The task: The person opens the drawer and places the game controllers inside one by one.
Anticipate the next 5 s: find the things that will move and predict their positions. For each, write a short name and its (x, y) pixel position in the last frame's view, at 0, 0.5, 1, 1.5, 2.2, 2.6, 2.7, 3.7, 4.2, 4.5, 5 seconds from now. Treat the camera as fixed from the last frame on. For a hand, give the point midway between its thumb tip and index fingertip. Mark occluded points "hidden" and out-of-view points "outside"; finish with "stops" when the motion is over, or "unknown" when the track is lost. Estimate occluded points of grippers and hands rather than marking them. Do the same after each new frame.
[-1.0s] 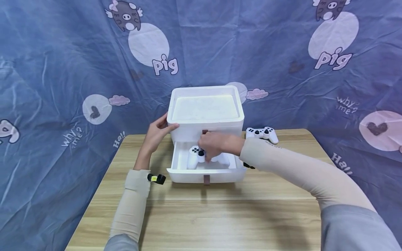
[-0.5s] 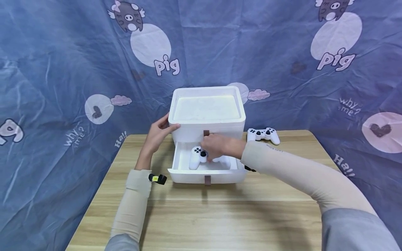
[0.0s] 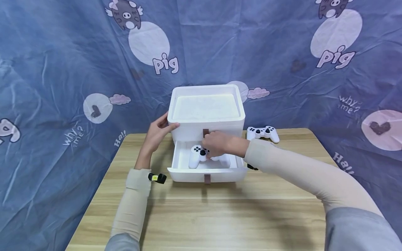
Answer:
white drawer with brown tab: (207, 171) (207, 171) (207, 171) (207, 171) (207, 171) (207, 172) (207, 172) (207, 158) (207, 151) (207, 147) (207, 147)
right hand: (211, 156) (213, 150) (219, 161) (217, 178) (210, 185) (208, 186) (208, 186) (209, 169) (210, 158) (210, 153) (210, 152)

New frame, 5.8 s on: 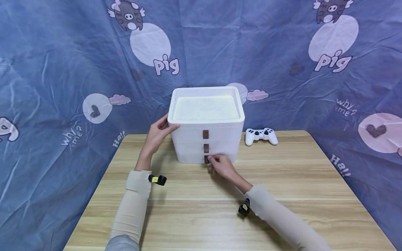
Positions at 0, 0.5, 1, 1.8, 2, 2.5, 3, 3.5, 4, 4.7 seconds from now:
white drawer with brown tab: (207, 159) (206, 159) (206, 159) (206, 165) (207, 168) (207, 174) (207, 179) stops
right hand: (212, 161) (208, 161) (208, 163) (208, 176) (209, 179) (209, 189) (209, 196) (209, 197) (224, 180) (260, 135)

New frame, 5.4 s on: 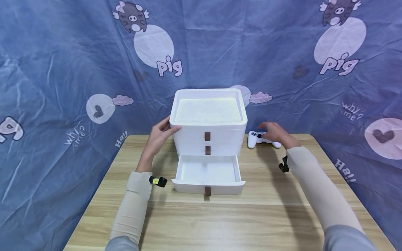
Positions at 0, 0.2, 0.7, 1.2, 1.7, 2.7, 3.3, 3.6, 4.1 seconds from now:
white game controller: (263, 138) (263, 138) (263, 138) (264, 142) (265, 145) (267, 143) (271, 143) (272, 142) (269, 144)
right hand: (267, 132) (268, 133) (268, 138) (269, 142) (269, 144) (270, 144) (272, 142) (273, 142) (270, 144)

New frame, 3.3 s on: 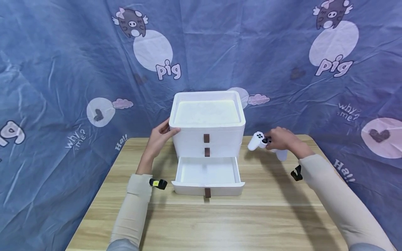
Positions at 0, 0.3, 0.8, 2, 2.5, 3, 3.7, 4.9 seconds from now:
white game controller: (268, 143) (269, 142) (266, 144) (253, 153) (243, 155) (230, 156) (217, 164) (212, 169)
right hand: (270, 143) (271, 143) (268, 145) (256, 157) (246, 158) (233, 161) (220, 167) (213, 172)

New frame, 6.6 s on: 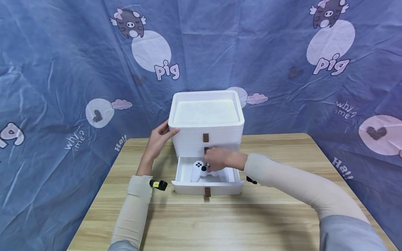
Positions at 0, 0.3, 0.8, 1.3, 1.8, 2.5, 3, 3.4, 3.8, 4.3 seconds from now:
white drawer with brown tab: (207, 183) (207, 183) (207, 183) (207, 183) (207, 183) (207, 184) (207, 183) (207, 179) (208, 173) (208, 166)
right hand: (212, 171) (214, 170) (218, 176) (217, 191) (214, 202) (210, 201) (208, 199) (208, 192) (209, 182) (209, 173)

